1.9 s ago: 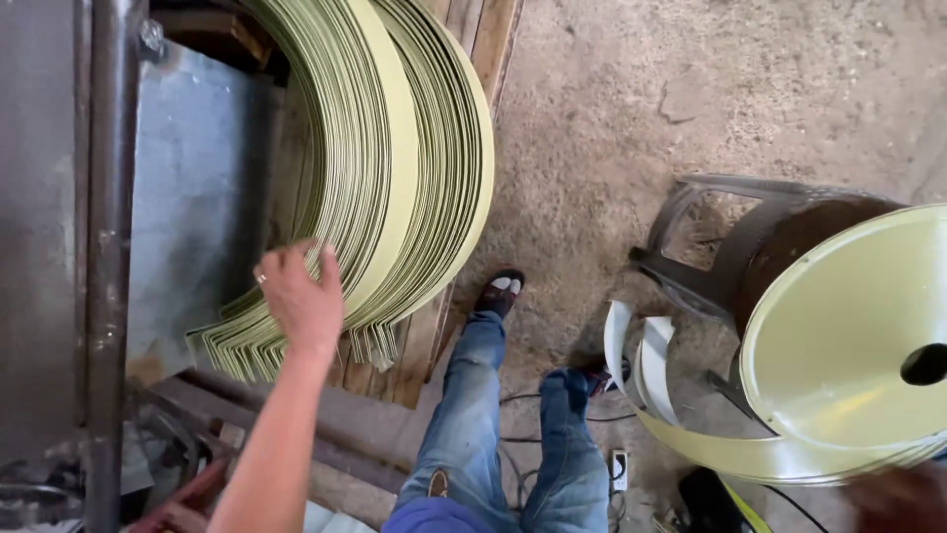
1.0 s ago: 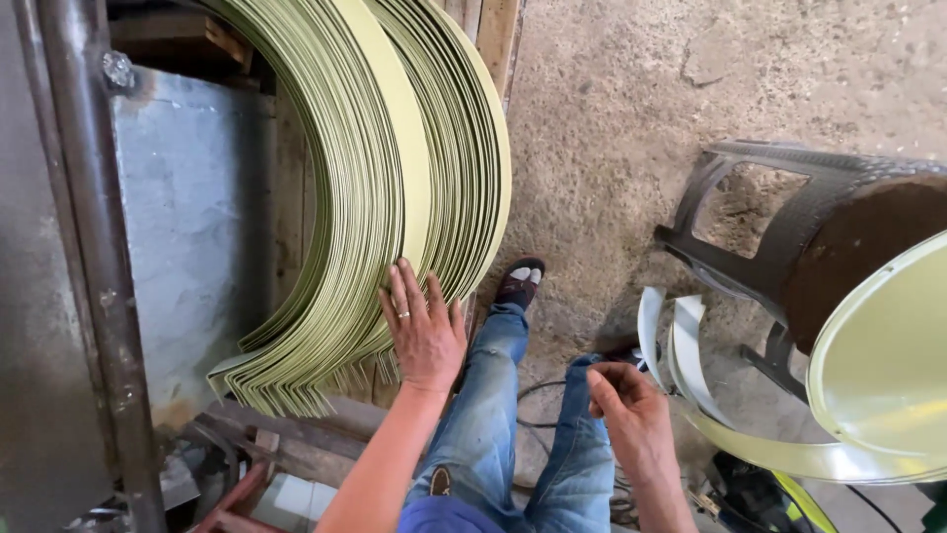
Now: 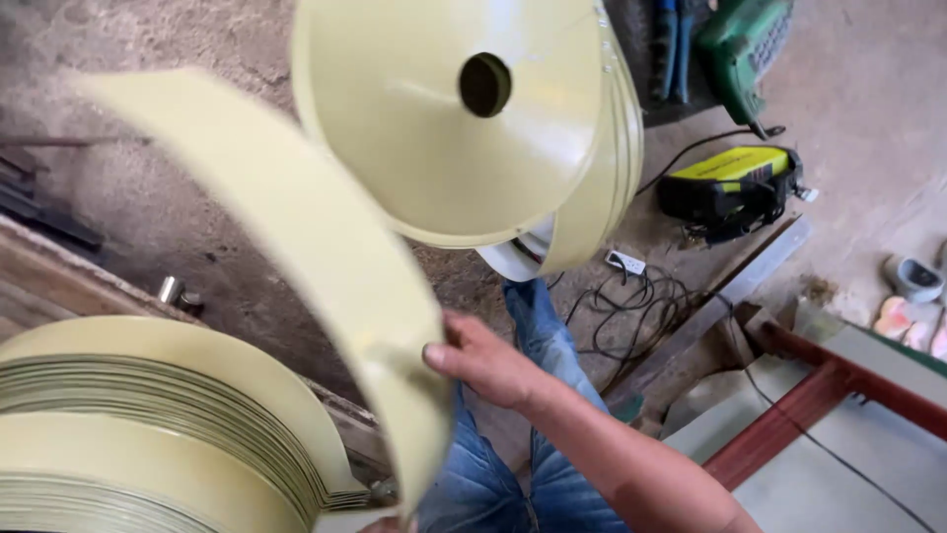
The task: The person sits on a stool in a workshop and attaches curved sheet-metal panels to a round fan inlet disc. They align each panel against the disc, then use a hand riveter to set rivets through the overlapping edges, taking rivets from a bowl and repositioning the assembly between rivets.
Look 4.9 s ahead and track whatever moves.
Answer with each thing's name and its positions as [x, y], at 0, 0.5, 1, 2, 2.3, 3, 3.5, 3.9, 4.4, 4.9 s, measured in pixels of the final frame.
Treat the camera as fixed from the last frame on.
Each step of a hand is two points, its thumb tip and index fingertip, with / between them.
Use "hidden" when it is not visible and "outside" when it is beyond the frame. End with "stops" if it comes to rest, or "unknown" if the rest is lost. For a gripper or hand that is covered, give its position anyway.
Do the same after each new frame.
curved pale yellow sheet-metal panel: [355, 281] [675, 308] [642, 249] [592, 248] [595, 245] [589, 252] [582, 250] [580, 250] [580, 254] [589, 235]
left hand: [386, 493]/[380, 485] [494, 454]/[499, 433] [531, 260]/[513, 251] [525, 202]/[496, 195] [525, 200]/[494, 190] [525, 198]/[498, 187] [516, 201]/[494, 189] [512, 199]/[488, 185] [513, 198]/[491, 188] [509, 199]/[496, 192]
right hand: [438, 348]/[411, 321] [700, 264]/[673, 247] [660, 281]/[628, 283] [603, 234]/[605, 216] [606, 206]/[632, 162] [604, 189]/[628, 150] [594, 190]/[620, 149] [593, 183]/[619, 141] [595, 183]/[621, 142] [646, 160]/[649, 148]

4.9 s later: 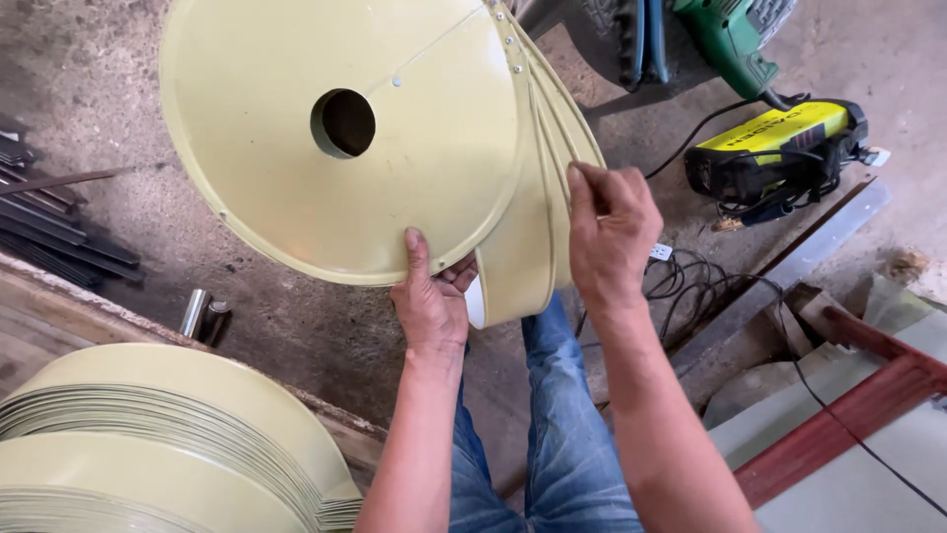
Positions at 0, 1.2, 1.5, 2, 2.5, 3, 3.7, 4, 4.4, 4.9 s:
curved pale yellow sheet-metal panel: [518, 264] [476, 263] [482, 263] [477, 258] [466, 258] [447, 263] [446, 257] [461, 253] [482, 255] [507, 257]
round pale yellow fan disc assembly: [343, 123] [355, 116] [353, 114] [350, 115] [347, 108] [349, 106] [348, 99] [349, 96] [357, 108] [351, 114]
left hand: [413, 238]/[425, 221] [413, 232]/[412, 217] [411, 231]/[408, 215] [407, 226]/[406, 213] [404, 225]/[403, 208] [404, 224]/[403, 208] [402, 219]/[412, 205] [402, 217]/[414, 204] [408, 221]/[421, 212] [411, 229]/[427, 216]
right hand: [571, 176]/[574, 161] [559, 186]/[560, 170] [565, 181]/[544, 121] [568, 172]/[526, 115] [557, 199]/[525, 138] [541, 231]/[509, 176] [507, 265]/[481, 211] [497, 273]/[473, 226] [484, 275]/[556, 212] [512, 246]/[563, 196]

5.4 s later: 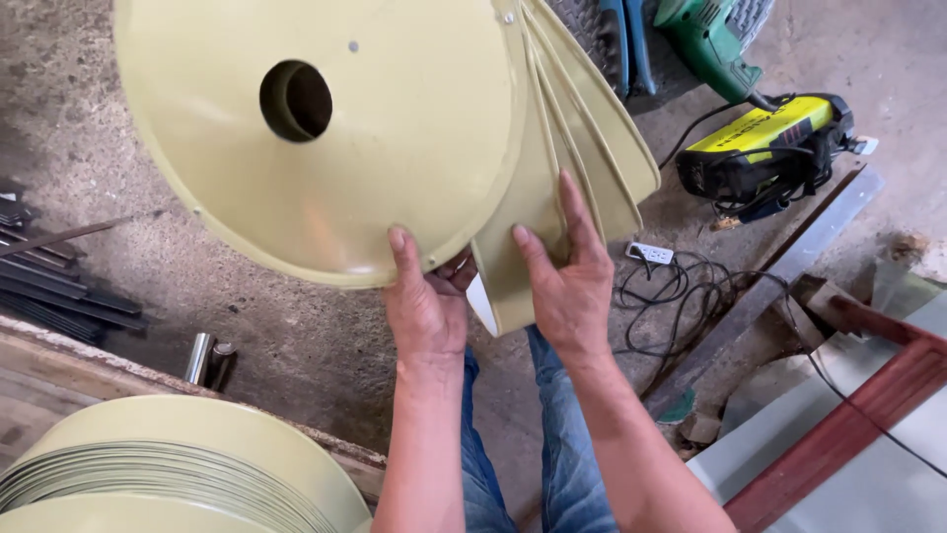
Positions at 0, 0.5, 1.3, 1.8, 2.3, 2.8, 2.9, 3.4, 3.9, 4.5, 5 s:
curved pale yellow sheet-metal panel: [518, 277] [506, 258] [507, 223] [533, 193] [525, 213] [514, 201] stops
round pale yellow fan disc assembly: [296, 101] [317, 91] [314, 89] [327, 65] [342, 50] [341, 36] [337, 29] [329, 31] [318, 37] [310, 64] [318, 87]
green electric drill: [701, 33] [701, 33] [701, 33] [701, 33] [701, 33] [701, 33] [701, 33] [701, 33] outside outside [642, 129]
left hand: [394, 237]/[412, 208] [398, 212]/[409, 198] [444, 233]/[432, 273] [511, 128]/outside [533, 109]/outside [531, 104]/outside [530, 100]/outside [523, 101]/outside [502, 109]/outside [486, 117]/outside [481, 116]/outside
right hand: [517, 235]/[565, 174] [493, 194]/[546, 133] [480, 160]/[539, 93] [496, 153]/[551, 80] [570, 218]/[601, 197] [636, 157]/[650, 150] [637, 156]/[646, 152] [672, 87]/[736, 3] [684, 67]/outside outside [637, 122]/[675, 4]

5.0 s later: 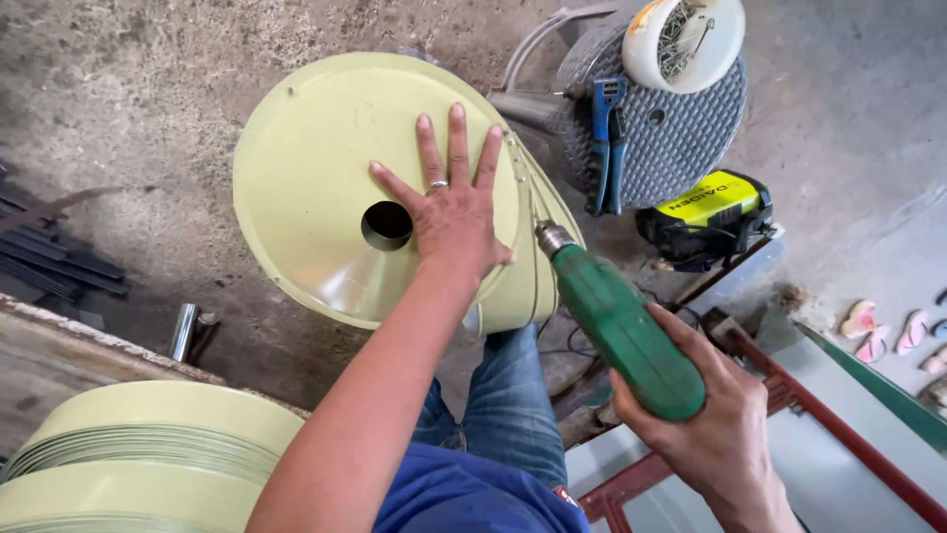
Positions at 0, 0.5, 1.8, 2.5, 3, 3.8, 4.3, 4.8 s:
green electric drill: [621, 326] [604, 306] [592, 233] [571, 234] [569, 234] [574, 232] [574, 232] [567, 229]
left hand: [510, 263]/[494, 125] [509, 262]/[494, 127] [493, 226]/[492, 126] [495, 223]/[495, 128] [502, 235]/[496, 127] [508, 243]/[497, 127] stops
right hand: [619, 378]/[658, 305] [594, 352]/[630, 279] [580, 276]/[619, 208] [556, 279]/[598, 202] [557, 279]/[601, 209] [566, 272]/[608, 206] [565, 275]/[611, 211] [564, 275]/[602, 208]

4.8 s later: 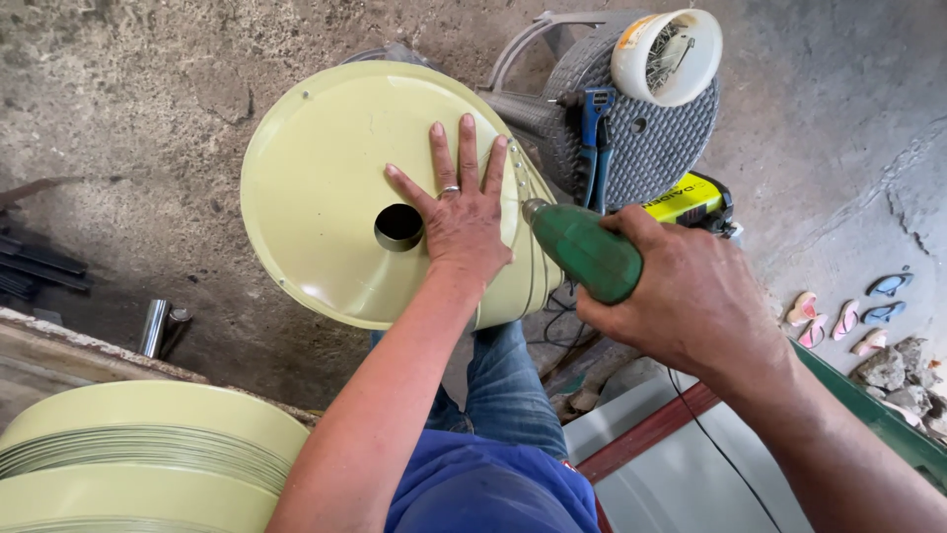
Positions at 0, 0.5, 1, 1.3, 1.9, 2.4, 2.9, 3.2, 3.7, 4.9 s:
round pale yellow fan disc assembly: [398, 225] [392, 221] [388, 224] [396, 240] [399, 237] [393, 239] [380, 227] [373, 223] [366, 221] [385, 221]
green electric drill: [584, 250] [570, 254] [587, 286] [731, 381] [698, 290] [658, 153] [673, 176] stops
blue hand riveter: [595, 144] [595, 144] [595, 144] [595, 144] [595, 144] [595, 144] [582, 140] [613, 168] [596, 210] [562, 269]
left hand: [511, 257]/[503, 136] [510, 258]/[506, 137] [507, 266]/[500, 138] [513, 275]/[502, 147] [505, 276]/[489, 143] [499, 275]/[478, 140] [502, 270]/[486, 133] [502, 273]/[491, 132] [497, 280]/[492, 135] [551, 236]/[525, 149]
right hand: [581, 293]/[614, 230] [574, 299]/[605, 236] [575, 336]/[608, 248] [759, 419]/[779, 334] [671, 283]/[698, 262] [617, 146]/[671, 159] [554, 146]/[600, 125] [590, 171]/[629, 148] [581, 230]/[616, 197] [550, 283]/[582, 224]

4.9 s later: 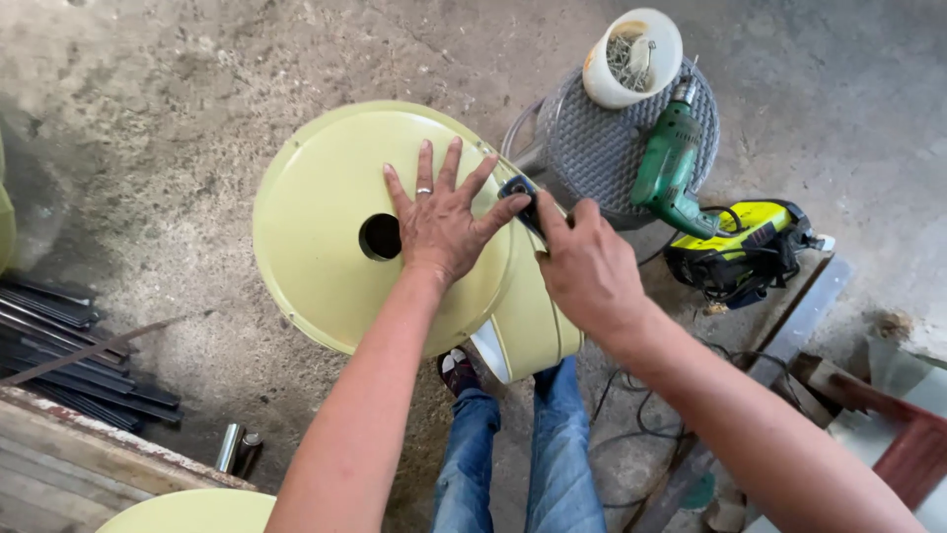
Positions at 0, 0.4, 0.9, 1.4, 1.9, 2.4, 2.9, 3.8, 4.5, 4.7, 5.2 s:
round pale yellow fan disc assembly: [382, 237] [381, 237] [378, 236] [380, 234] [381, 236] [387, 238] [388, 234] [391, 231] [394, 230] [391, 229] [405, 229]
blue hand riveter: [545, 230] [557, 256] [553, 258] [555, 244] [556, 261] [668, 219] [670, 256] [657, 178] [580, 158] [586, 149] [512, 192]
left hand: [529, 209]/[490, 154] [525, 205]/[490, 153] [527, 208]/[482, 151] [523, 208]/[482, 151] [523, 205]/[484, 154] [505, 219]/[515, 189] [509, 219]/[511, 198] [523, 220]/[487, 197] [529, 234]/[481, 160] [531, 226]/[484, 179] [529, 241]/[491, 221]
right hand: [546, 256]/[553, 188] [569, 302]/[584, 233] [560, 308]/[554, 297] [574, 293]/[593, 269] [551, 304]/[560, 297] [646, 264]/[655, 274] [656, 282]/[665, 288] [655, 214]/[657, 210] [598, 176]/[613, 163] [600, 162]/[616, 156] [517, 223]/[541, 199]

